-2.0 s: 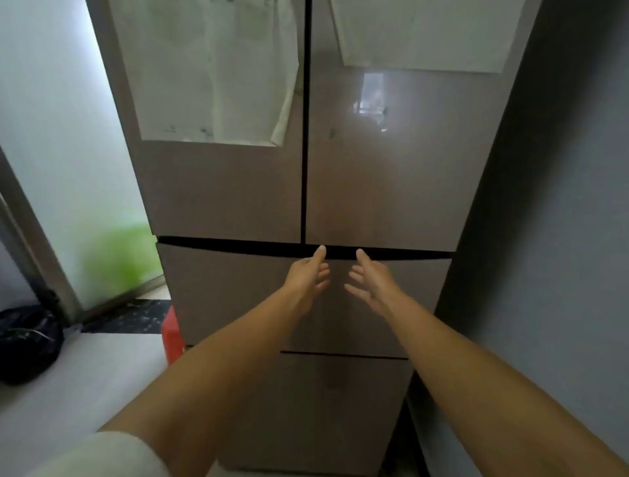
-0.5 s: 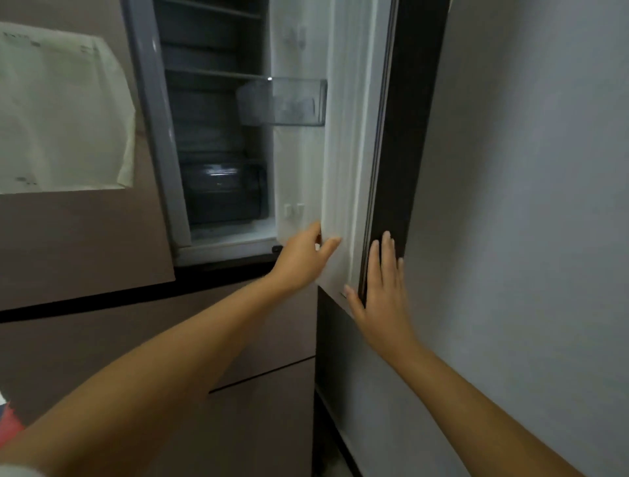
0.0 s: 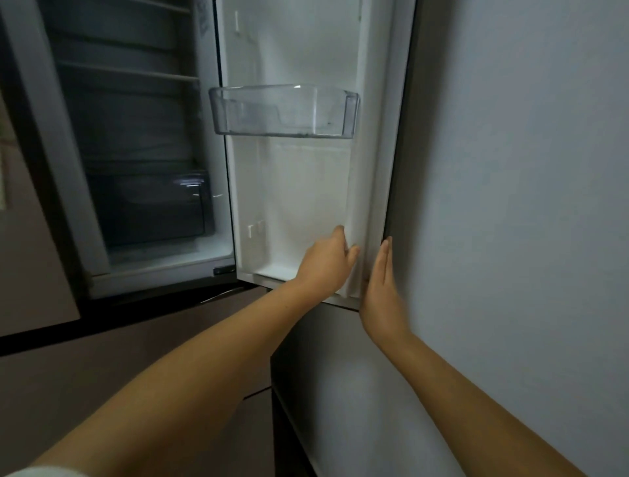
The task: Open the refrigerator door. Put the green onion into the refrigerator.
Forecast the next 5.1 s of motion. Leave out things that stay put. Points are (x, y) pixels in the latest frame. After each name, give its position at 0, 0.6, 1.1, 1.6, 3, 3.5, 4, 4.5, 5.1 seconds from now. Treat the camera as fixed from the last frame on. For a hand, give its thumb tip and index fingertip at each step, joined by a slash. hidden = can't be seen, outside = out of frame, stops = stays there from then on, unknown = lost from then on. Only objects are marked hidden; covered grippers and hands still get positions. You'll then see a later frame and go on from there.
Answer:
right upper refrigerator door: (310, 138) (316, 150) (316, 150) (316, 150) hidden hidden hidden hidden hidden
left upper refrigerator door: (27, 226) (27, 226) outside outside hidden hidden hidden hidden hidden
left hand: (357, 241)/(345, 244) (289, 269)/(291, 271) outside/(22, 325) outside/(15, 316) unknown
right hand: (370, 283)/(391, 239) (303, 264)/(294, 226) (26, 248)/(63, 222) (40, 260)/(59, 223) outside unknown

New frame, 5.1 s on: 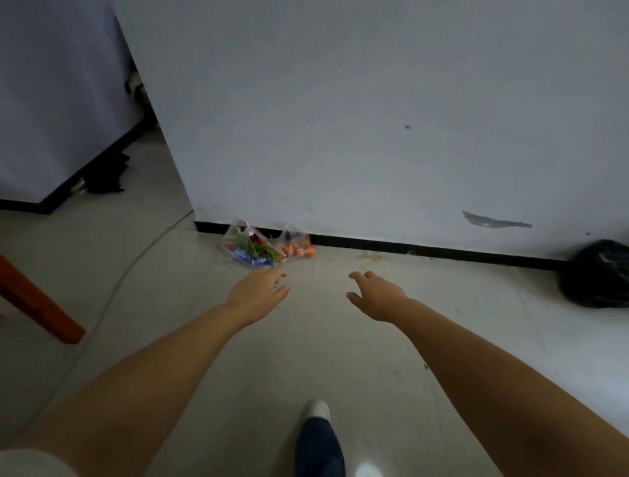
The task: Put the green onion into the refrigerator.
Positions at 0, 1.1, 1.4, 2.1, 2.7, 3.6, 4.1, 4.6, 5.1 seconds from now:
single long green onion: hidden hidden hidden (248, 245) (248, 245) (249, 245) (228, 229) (247, 168) (282, 182)
bunch of leafy greens and scallions: (258, 250) (258, 250) (258, 250) (258, 250) (254, 250) (259, 257) (256, 241) (281, 190) (288, 264)
clear plastic bag with red print, holding cans: (250, 246) (250, 246) (250, 246) (245, 242) (243, 241) (244, 232) stops
left hand: (289, 282)/(285, 271) (231, 189)/(232, 193) (244, 223)/(246, 226) (219, 243)/(221, 241) (233, 242)/(232, 245) (252, 236)/(254, 238) (237, 227)/(233, 224) (264, 165)/(256, 160) (303, 181)/(292, 174)
right hand: (346, 292)/(351, 273) (252, 194)/(257, 195) (255, 224)/(254, 226) (257, 236)/(258, 234) (238, 245)/(247, 242) (250, 245)/(252, 248) (249, 226)/(249, 229) (278, 172)/(276, 174) (289, 217)/(292, 228)

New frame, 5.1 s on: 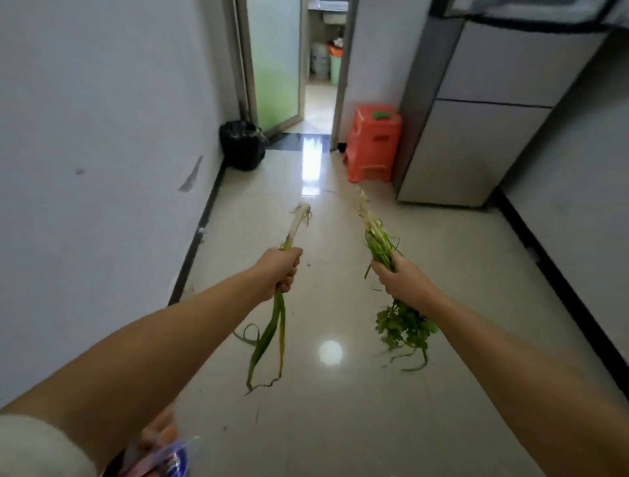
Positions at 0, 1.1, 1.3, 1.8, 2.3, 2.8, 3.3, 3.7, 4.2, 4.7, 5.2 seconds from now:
single long green onion: (279, 290) (544, 107) (556, 83) (569, 32) outside outside outside outside outside outside outside
bunch of leafy greens and scallions: (393, 280) outside outside outside outside outside outside outside outside stops
left hand: (302, 251)/(297, 260) (576, 79)/(579, 76) (587, 54)/(590, 51) (590, 9)/(594, 7) outside outside outside outside outside outside outside
right hand: (371, 260)/(372, 264) outside outside outside outside outside outside outside outside outside outside

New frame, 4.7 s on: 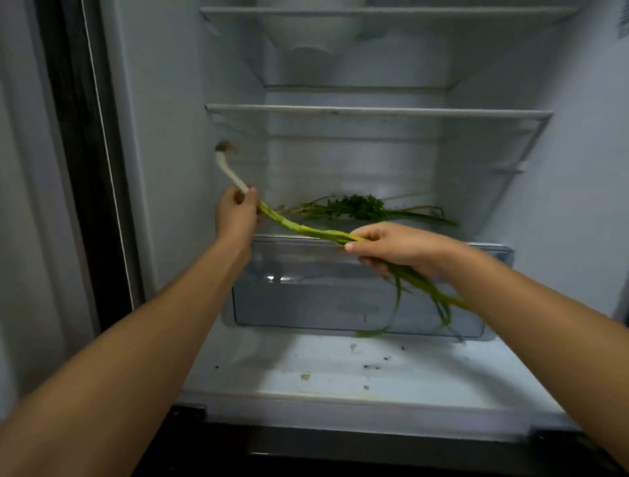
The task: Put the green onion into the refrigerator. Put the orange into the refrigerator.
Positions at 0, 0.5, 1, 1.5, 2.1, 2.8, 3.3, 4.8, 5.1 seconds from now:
single long green onion: (334, 236) (355, 182) (347, 177) (346, 205) (349, 204) (349, 204) hidden hidden hidden
left hand: (252, 188)/(258, 191) (307, 198)/(315, 171) (301, 174)/(300, 176) (297, 204)/(297, 203) (309, 172)/(313, 170) (229, 359)/(224, 316) unknown
right hand: (344, 246)/(342, 258) (379, 182)/(376, 167) (375, 180)/(368, 177) (377, 209)/(378, 199) (382, 189)/(378, 178) (283, 345)/(277, 302) outside unknown

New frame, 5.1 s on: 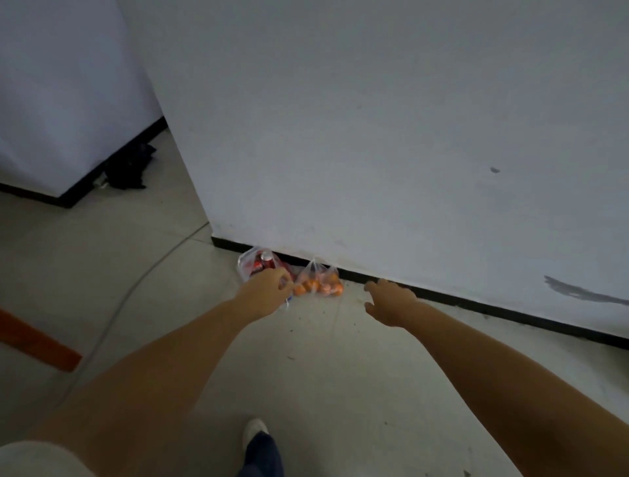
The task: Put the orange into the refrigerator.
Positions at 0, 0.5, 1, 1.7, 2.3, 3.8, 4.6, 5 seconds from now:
clear plastic bag of oranges: (318, 280) (318, 280) (319, 279) (326, 291) (315, 289) (317, 291) (317, 298) (317, 297)
left hand: (288, 282)/(287, 287) (294, 238)/(293, 243) (308, 261)/(304, 267) (297, 290)/(299, 289) (303, 275)/(301, 278) (306, 279)/(309, 267) (313, 276)/(309, 278) (302, 275)/(304, 275)
right hand: (365, 301)/(366, 284) (334, 255)/(338, 249) (319, 269)/(319, 265) (333, 290)/(341, 282) (320, 288)/(320, 283) (323, 286)/(329, 275) (324, 276)/(324, 276) (328, 280)/(329, 273)

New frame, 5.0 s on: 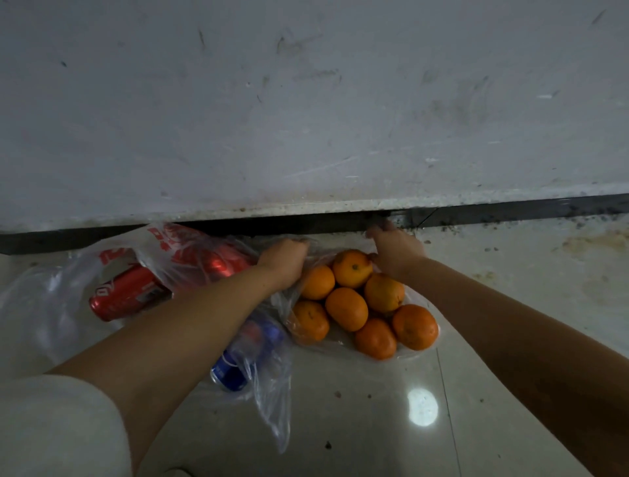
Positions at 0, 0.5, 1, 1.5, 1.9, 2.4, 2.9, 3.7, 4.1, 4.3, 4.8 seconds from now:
orange: (316, 282) (309, 274) (302, 266) hidden hidden hidden hidden hidden hidden hidden hidden
left hand: (297, 259)/(303, 256) (328, 288)/(338, 276) (315, 288)/(319, 247) (503, 472)/(394, 181) unknown
right hand: (377, 252)/(368, 227) (338, 274)/(337, 249) (338, 272)/(347, 235) outside unknown

